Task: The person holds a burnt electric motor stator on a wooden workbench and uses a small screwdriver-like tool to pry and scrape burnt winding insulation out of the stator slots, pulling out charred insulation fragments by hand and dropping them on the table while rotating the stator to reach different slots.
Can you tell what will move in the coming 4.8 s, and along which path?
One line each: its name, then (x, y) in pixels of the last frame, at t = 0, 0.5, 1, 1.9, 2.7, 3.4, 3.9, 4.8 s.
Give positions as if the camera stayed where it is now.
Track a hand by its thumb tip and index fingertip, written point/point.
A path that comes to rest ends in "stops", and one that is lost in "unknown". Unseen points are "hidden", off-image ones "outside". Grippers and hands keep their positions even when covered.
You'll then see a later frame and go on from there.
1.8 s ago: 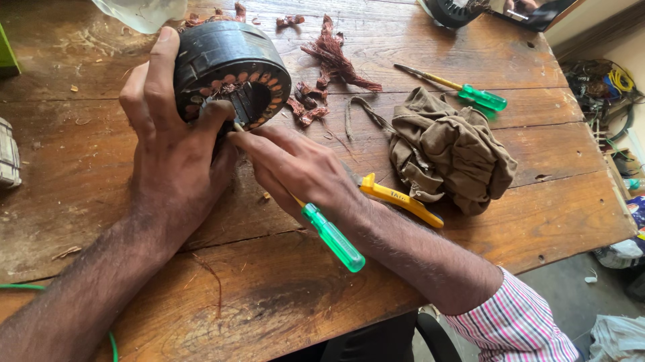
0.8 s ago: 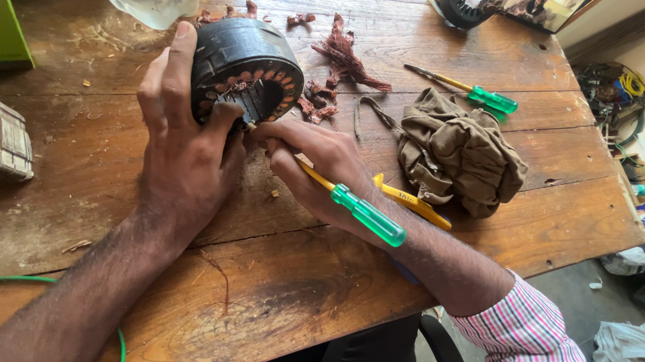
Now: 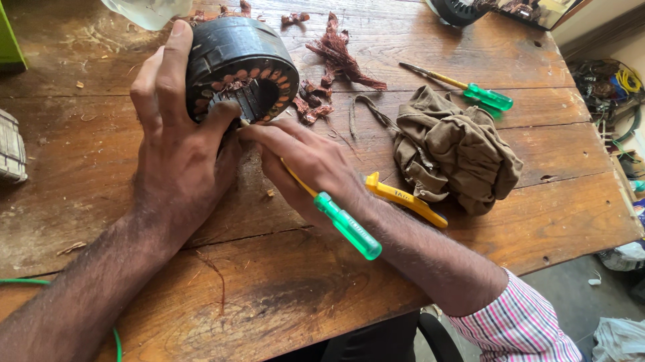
black motor stator with burnt copper windings: (241, 70) (241, 69) (245, 51) (230, 50) stops
green-handled screwdriver with yellow shaft: (310, 192) (307, 209) (309, 206) (334, 176) (304, 203) (332, 170) (347, 149) (335, 170)
left hand: (245, 128)/(235, 102) (243, 132)/(229, 110) (241, 111)/(224, 89) (231, 118)/(208, 87) (236, 123)/(222, 96) (231, 118)/(212, 74) (230, 118)/(211, 79) (226, 121)/(220, 91)
right hand: (264, 151)/(245, 128) (268, 172)/(243, 136) (269, 154)/(242, 120) (267, 131)/(252, 112) (252, 157)/(227, 127) (259, 138)/(254, 122) (275, 115)/(264, 108) (262, 135)/(249, 124)

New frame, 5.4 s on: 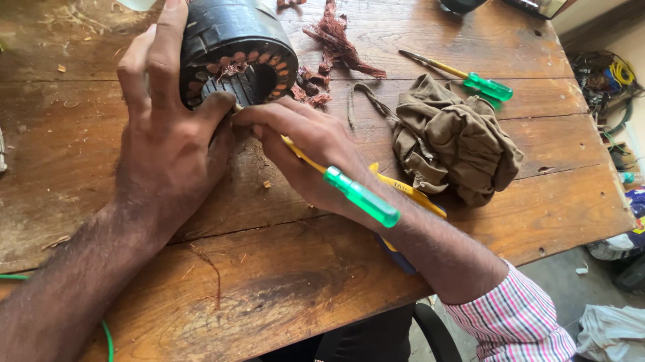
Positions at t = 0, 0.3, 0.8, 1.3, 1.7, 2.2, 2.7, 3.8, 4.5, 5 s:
black motor stator with burnt copper windings: (239, 52) (237, 52) (236, 50) (232, 53) (233, 52) (235, 52) (232, 54) (222, 65) (222, 62) (229, 59)
green-handled screwdriver with yellow shaft: (317, 167) (305, 184) (291, 179) (327, 155) (314, 160) (315, 148) (325, 166) (293, 198) (276, 210) (286, 200)
left hand: (240, 118)/(228, 95) (240, 120)/(228, 89) (240, 115)/(233, 77) (224, 124)/(228, 72) (237, 109)/(211, 75) (240, 118)/(234, 77) (229, 120)/(220, 69) (233, 125)/(201, 85) stops
right hand: (262, 134)/(243, 116) (255, 144)/(231, 122) (266, 141)/(229, 115) (276, 113)/(277, 96) (260, 128)/(254, 109) (263, 121)/(249, 103) (279, 131)/(268, 112) (266, 172)/(248, 146) (256, 180)/(242, 150) (258, 169)/(239, 143)

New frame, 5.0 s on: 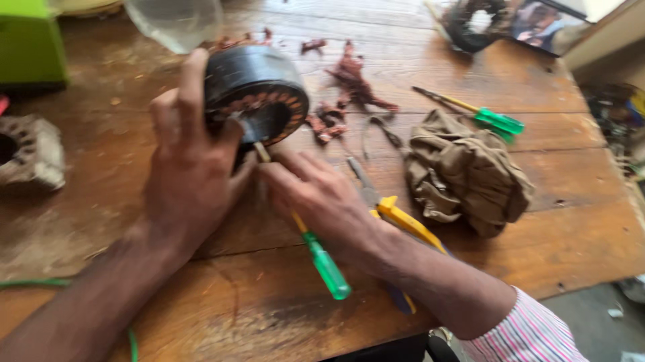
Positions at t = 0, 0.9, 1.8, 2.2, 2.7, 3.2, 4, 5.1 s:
black motor stator with burnt copper windings: (255, 97) (259, 94) (251, 98) (248, 98) (250, 97) (252, 96) (255, 93) (242, 82)
green-handled screwdriver with yellow shaft: (299, 222) (299, 229) (298, 222) (303, 244) (305, 241) (306, 244) (301, 263) (371, 233)
left hand: (254, 152)/(233, 115) (253, 150)/(231, 114) (249, 149)/(240, 106) (252, 153)/(233, 124) (253, 151)/(243, 128) (254, 152)/(243, 132) (251, 139)/(237, 126) (222, 175)/(291, 126)
right hand: (275, 193)/(260, 169) (286, 205)/(264, 171) (285, 200)/(269, 168) (270, 200)/(258, 170) (268, 203)/(258, 176) (273, 198)/(258, 178) (274, 225)/(244, 219) (345, 184)/(331, 189)

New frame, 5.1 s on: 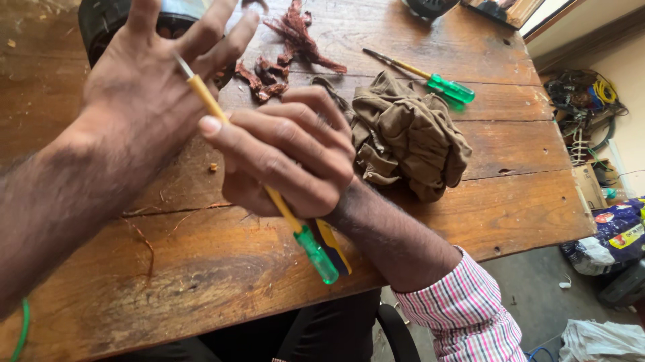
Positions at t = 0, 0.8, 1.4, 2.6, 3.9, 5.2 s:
black motor stator with burnt copper windings: (151, 25) (145, 33) (149, 31) (142, 23) (133, 21) (130, 25)
green-handled screwdriver with yellow shaft: (262, 177) (266, 167) (267, 167) (246, 154) (232, 159) (232, 143)
left hand: (136, 131)/(217, 81) (120, 118)/(189, 65) (113, 123)/(194, 68) (180, 99)/outside (163, 98)/outside (163, 97)/(109, 1)
right hand: (237, 126)/(202, 121) (246, 112)/(212, 107) (251, 114)/(212, 106) (203, 116)/(193, 98) (199, 137)/(179, 113) (197, 120)/(171, 90)

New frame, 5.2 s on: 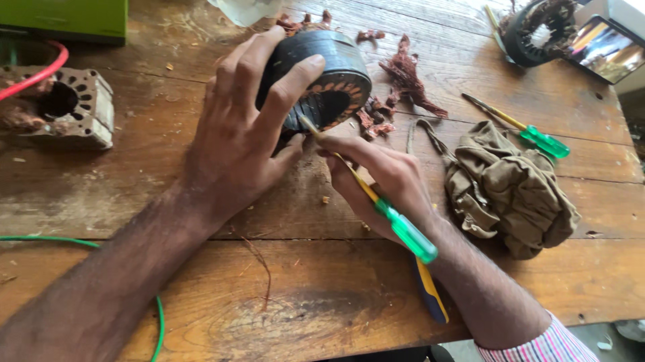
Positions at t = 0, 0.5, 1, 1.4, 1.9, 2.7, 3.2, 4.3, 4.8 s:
black motor stator with burnt copper windings: (314, 82) (320, 84) (308, 95) (300, 88) (306, 89) (319, 98) stops
green-handled screwdriver with yellow shaft: (371, 194) (360, 173) (488, 154) (391, 155) (376, 142) (385, 145) (387, 145) (384, 150) (384, 155)
left hand: (306, 138)/(314, 66) (314, 140)/(317, 64) (266, 101)/(219, 21) (276, 121)/(251, 98) (313, 140)/(287, 105) (305, 158)/(287, 125) (320, 141)/(312, 130) (303, 133)/(281, 112) (303, 126)/(278, 111)
right hand: (339, 166)/(324, 137) (323, 147)/(315, 111) (482, 113)/(456, 102) (328, 153)/(373, 75) (329, 143)/(366, 59) (346, 148)/(381, 65) (350, 147)/(383, 68) (344, 152)/(386, 74) (332, 154)/(384, 82)

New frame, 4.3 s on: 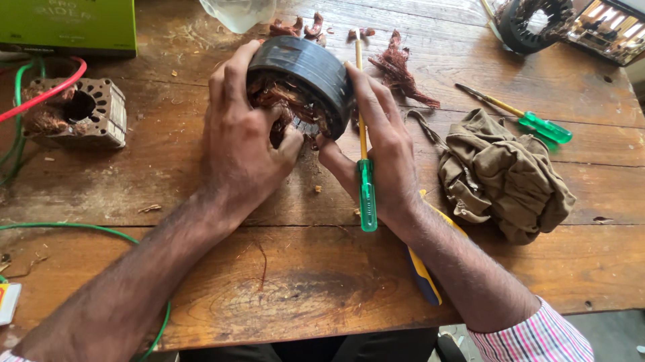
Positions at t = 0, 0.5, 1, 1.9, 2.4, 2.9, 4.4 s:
black motor stator with burnt copper windings: (298, 88) (302, 89) (301, 93) (291, 76) (291, 76) (285, 71) (292, 90)
green-handled screwdriver with yellow shaft: (363, 136) (363, 140) (358, 156) hidden hidden outside outside
left hand: (291, 126)/(271, 107) (290, 118)/(269, 106) (294, 104)/(280, 70) (281, 103)/(266, 79) (281, 102)/(265, 78) (278, 107)/(268, 85) (277, 123)/(272, 90)
right hand: (328, 140)/(357, 63) (316, 142)/(357, 71) (310, 156)/(352, 87) outside outside outside (642, 2)/outside

